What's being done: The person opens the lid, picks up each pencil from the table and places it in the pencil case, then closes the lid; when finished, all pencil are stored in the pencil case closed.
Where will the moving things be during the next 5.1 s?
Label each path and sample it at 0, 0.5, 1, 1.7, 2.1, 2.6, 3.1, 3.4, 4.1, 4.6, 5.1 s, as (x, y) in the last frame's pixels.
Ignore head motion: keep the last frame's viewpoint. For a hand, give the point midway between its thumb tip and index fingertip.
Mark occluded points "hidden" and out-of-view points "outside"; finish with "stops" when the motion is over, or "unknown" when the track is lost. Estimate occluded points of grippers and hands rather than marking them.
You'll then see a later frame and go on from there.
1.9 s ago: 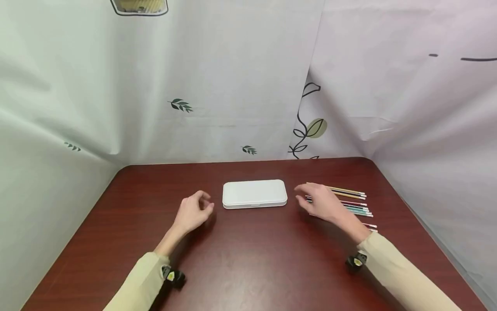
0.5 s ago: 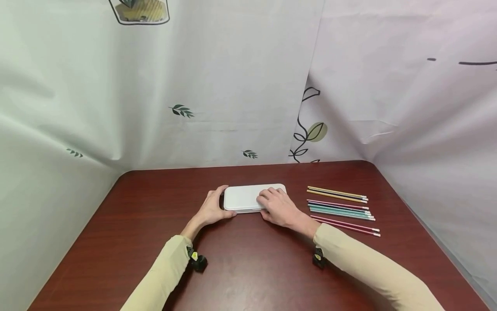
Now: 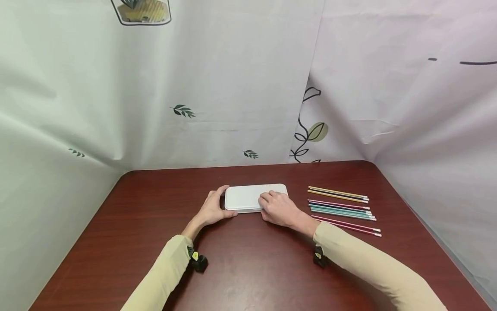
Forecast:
right hand: (259, 207) (258, 206) (260, 206) (260, 208) (259, 207) (262, 205) (270, 193) (275, 180) (283, 166) stops

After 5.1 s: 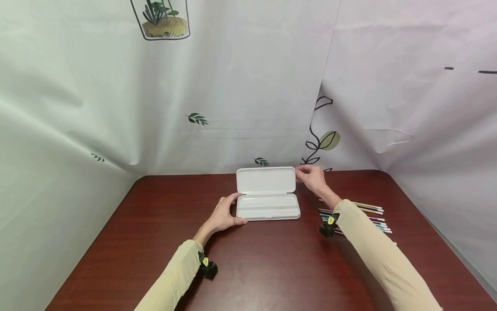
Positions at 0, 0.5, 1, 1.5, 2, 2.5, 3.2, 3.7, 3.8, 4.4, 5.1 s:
pink pencil: (373, 239) (373, 239) (373, 239) (373, 239) (373, 239) (352, 234) (355, 237) (353, 234) (351, 232) (317, 214) (286, 202)
right hand: (293, 171) (294, 172) (314, 181) (350, 226) (373, 244) (375, 247) (374, 249) (371, 246) (369, 243) (332, 221) (301, 206)

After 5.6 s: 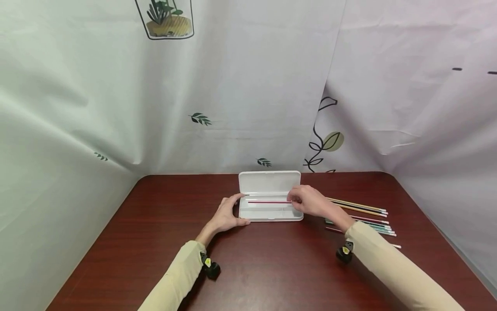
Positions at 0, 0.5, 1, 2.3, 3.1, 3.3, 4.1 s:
right hand: (289, 205) (283, 205) (280, 206) (362, 233) (388, 249) stops

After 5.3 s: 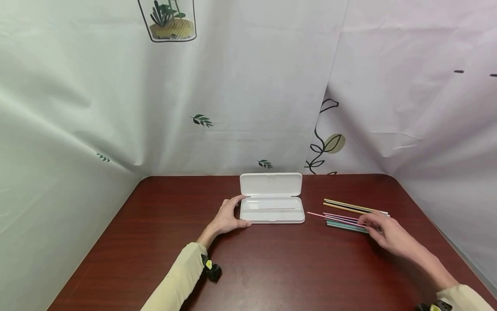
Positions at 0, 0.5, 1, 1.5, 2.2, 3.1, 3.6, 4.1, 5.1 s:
pink pencil: (343, 220) (323, 210) (304, 205) (289, 204) (277, 205) (271, 207) (271, 203) stops
right hand: (363, 230) (342, 217) (322, 209) (307, 207) (294, 205) (287, 207) (292, 205) (330, 218) (376, 237)

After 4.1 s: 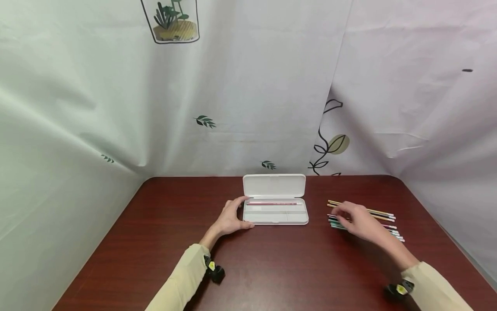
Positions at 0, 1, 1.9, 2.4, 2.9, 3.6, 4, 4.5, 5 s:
teal pencil: (340, 228) (340, 228) (367, 234) (367, 234) (367, 236) (367, 235) (359, 228) (338, 219) (319, 212)
right hand: (334, 219) (381, 239) (383, 240) (384, 241) (384, 244) (383, 244) (374, 236) (352, 225) (332, 216)

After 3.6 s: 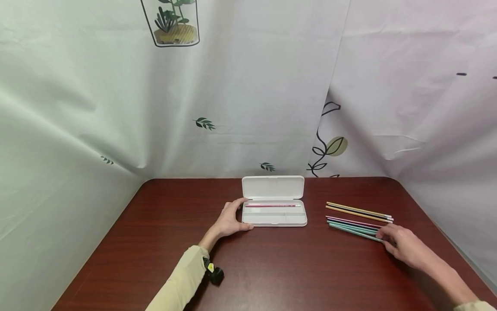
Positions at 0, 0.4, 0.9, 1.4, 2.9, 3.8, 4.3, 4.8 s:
teal pencil: (364, 235) (357, 228) (336, 220) (317, 213) (280, 207) (273, 211) stops
right hand: (381, 245) (372, 237) (350, 226) (331, 217) (294, 209) (287, 210) (287, 209) (318, 212)

